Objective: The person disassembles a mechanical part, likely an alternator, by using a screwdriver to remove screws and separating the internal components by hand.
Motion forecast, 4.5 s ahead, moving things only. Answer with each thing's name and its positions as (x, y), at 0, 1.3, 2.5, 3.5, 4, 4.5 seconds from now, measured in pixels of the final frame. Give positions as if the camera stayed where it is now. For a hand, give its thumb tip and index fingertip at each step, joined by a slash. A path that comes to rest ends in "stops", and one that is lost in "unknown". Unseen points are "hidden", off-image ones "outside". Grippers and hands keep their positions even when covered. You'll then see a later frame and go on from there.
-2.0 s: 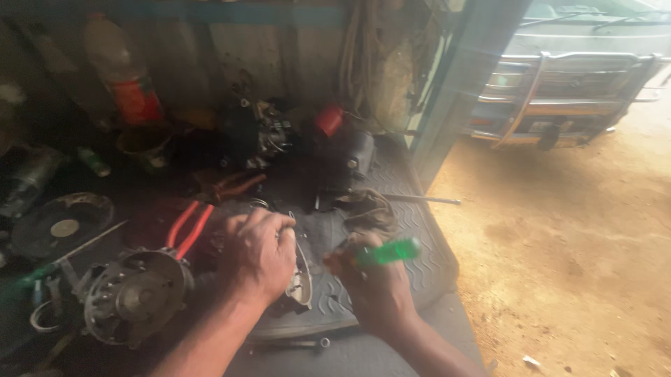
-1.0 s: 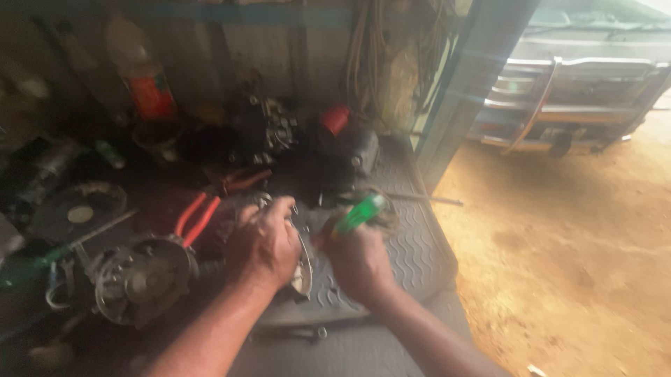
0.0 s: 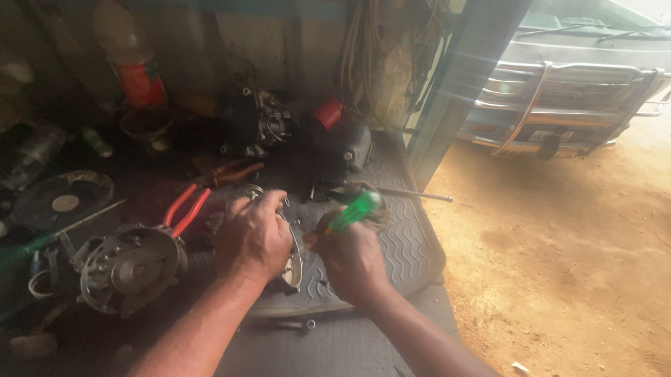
green-handled screwdriver with yellow sleeve: (344, 220) (357, 277) (357, 303) (332, 319) (345, 285) (339, 295)
round silver metal housing: (285, 254) (284, 253) (283, 252) (279, 252) (279, 247) (286, 239)
left hand: (274, 211)/(283, 190) (277, 212)/(285, 197) (274, 210)/(284, 193) (274, 208)/(281, 191) (272, 199)/(276, 184) (288, 184)/(293, 180)
right hand: (314, 237)/(320, 234) (315, 272)/(320, 268) (304, 275)/(308, 268) (309, 289)/(296, 274) (311, 272)/(312, 264) (312, 267)/(306, 250)

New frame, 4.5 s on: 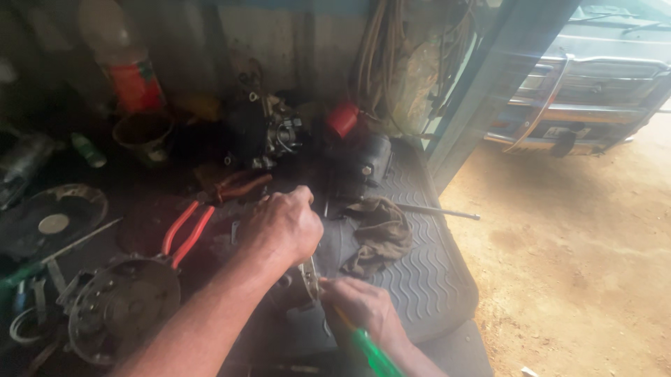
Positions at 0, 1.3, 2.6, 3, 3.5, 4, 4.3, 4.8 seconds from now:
green-handled screwdriver with yellow sleeve: (363, 339) (383, 313) (357, 321) (353, 302) (352, 295) (376, 269) (381, 253) (389, 267)
round silver metal housing: (301, 272) (290, 261) (286, 262) (286, 259) (281, 257) (287, 260) (285, 263) (287, 267)
left hand: (303, 210)/(307, 202) (294, 201)/(299, 196) (292, 205)/(296, 199) (296, 203)/(299, 199) (295, 199)/(297, 197) (293, 207)/(294, 201) stops
right hand: (331, 304)/(324, 286) (325, 291)/(326, 285) (316, 286)/(312, 280) (323, 288)/(320, 275) (312, 277)/(310, 271) (321, 281)/(330, 283) (330, 273)/(332, 273) (327, 280)/(326, 278)

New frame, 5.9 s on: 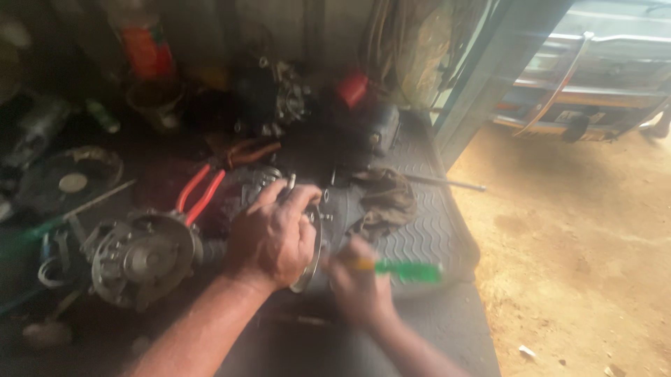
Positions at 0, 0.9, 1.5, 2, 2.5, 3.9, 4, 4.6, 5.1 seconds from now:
green-handled screwdriver with yellow sleeve: (384, 268) (383, 300) (415, 286) (362, 297) (365, 294) (334, 185) (310, 189) stops
round silver metal housing: (299, 243) (300, 245) (306, 247) (311, 255) (284, 256) (236, 242) (235, 240) (187, 267) (155, 340)
dirty brown rag: (385, 202) (385, 202) (385, 202) (385, 202) (385, 202) (385, 202) (385, 202) (364, 216) (248, 275)
left hand: (303, 216)/(320, 194) (305, 216)/(320, 197) (304, 222)/(317, 196) (319, 277)/(266, 219) (256, 297)/(251, 258) (254, 252)/(216, 229) (248, 257)/(211, 245) (166, 265)/(162, 271) (115, 303)/(114, 300)
right hand: (324, 264)/(335, 269) (336, 292)/(334, 289) (358, 289)/(358, 286) (394, 271)/(382, 258) (399, 267)/(388, 259) (358, 193)/(357, 180) (338, 180)/(339, 168) (374, 214)/(374, 212) (244, 286)/(229, 249)

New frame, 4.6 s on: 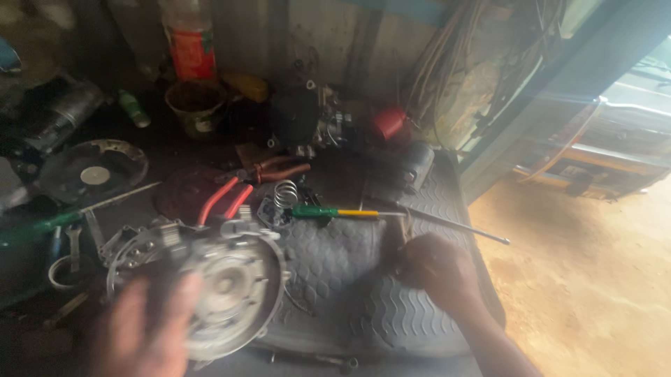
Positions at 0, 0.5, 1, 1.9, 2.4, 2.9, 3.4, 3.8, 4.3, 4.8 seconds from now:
round silver metal housing: (225, 285) (183, 360) (208, 336) (322, 292) (352, 290) (355, 288) (342, 289) (340, 286) (355, 287) (360, 290)
dirty brown rag: (396, 251) (277, 299) (294, 325) (407, 331) (430, 329) (414, 296) (368, 306) (357, 319) (375, 344) (424, 327)
left hand: (209, 281)/(197, 284) (152, 316)/(143, 310) (165, 340)/(153, 329) (308, 288)/(269, 286) (358, 256)/(330, 227) (368, 245)/(350, 227) (358, 238)/(356, 231) (352, 233)/(352, 222) (366, 237)/(362, 217) (368, 242)/(363, 225)
right hand: (413, 253)/(411, 250) (276, 311)/(266, 269) (323, 349)/(294, 327) (428, 372)/(416, 341) (438, 360)/(439, 339) (410, 283)/(417, 279) (365, 312)/(352, 287) (357, 305)/(345, 294) (367, 321)/(356, 332) (421, 316)/(416, 289)

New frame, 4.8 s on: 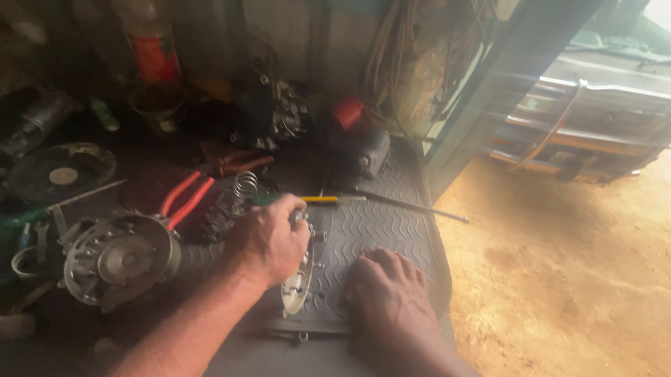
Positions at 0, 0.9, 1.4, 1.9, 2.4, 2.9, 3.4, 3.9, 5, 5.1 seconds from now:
green-handled screwdriver with yellow sleeve: (303, 199) (303, 199) (303, 199) (303, 199) (287, 207) (419, 306) (408, 294) (366, 245) (323, 250) (347, 264)
round silver metal housing: (296, 268) (294, 273) (270, 263) (231, 293) (227, 294) (264, 285) (262, 282) (267, 271) (261, 267) (263, 267)
dirty brown rag: (354, 298) (354, 304) (356, 278) (372, 205) (319, 174) stops
left hand: (301, 222)/(300, 207) (302, 221)/(298, 208) (264, 245)/(252, 207) (208, 264)/(211, 238) (214, 258)/(224, 234) (259, 238)/(269, 230) (251, 227)/(264, 230) (259, 213)/(267, 212) (256, 207)/(263, 207) (258, 208)/(261, 208)
right hand: (358, 291)/(353, 265) (351, 302)/(351, 273) (359, 310)/(352, 283) (377, 209)/(377, 191) (309, 213)/(309, 205) (384, 294)/(385, 292) (346, 289)/(351, 284) (306, 233)/(314, 225) (288, 249)/(291, 241) (289, 239)/(296, 234)

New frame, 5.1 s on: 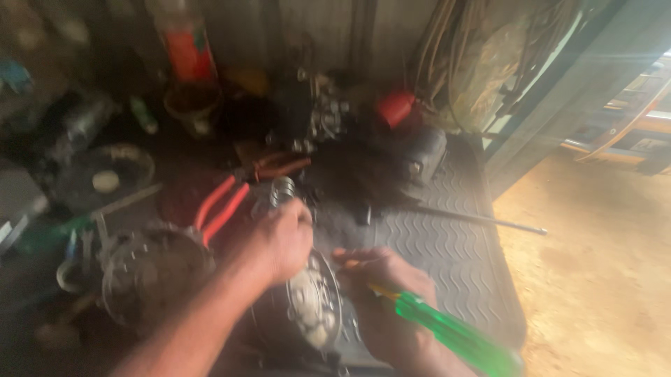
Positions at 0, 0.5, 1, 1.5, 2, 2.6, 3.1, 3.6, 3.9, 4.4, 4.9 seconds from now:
green-handled screwdriver with yellow sleeve: (411, 307) (413, 306) (412, 304) (404, 293) (400, 283) (408, 353) (429, 332) (446, 317) (456, 333) (457, 354) (461, 365)
round silver metal housing: (310, 299) (314, 305) (311, 307) (309, 298) (302, 286) (299, 322) (299, 322) (280, 353) (309, 312) (325, 300) (328, 289)
left hand: (303, 228)/(305, 225) (303, 227)/(308, 223) (301, 232)/(307, 227) (303, 222)/(308, 217) (297, 222)/(302, 218) (276, 209)/(277, 226) (262, 314)/(255, 288) (260, 337)/(229, 275) (316, 258)/(300, 243) (348, 251)/(345, 234) (352, 243)/(351, 227)
right hand: (339, 269)/(347, 264) (342, 270)/(343, 264) (338, 269)/(337, 261) (334, 270)/(331, 258) (345, 276)/(348, 267) (428, 326)/(419, 296) (421, 318)/(423, 282) (441, 315)/(463, 264) (449, 338)/(440, 297) (391, 340)/(393, 340) (370, 332)/(373, 337)

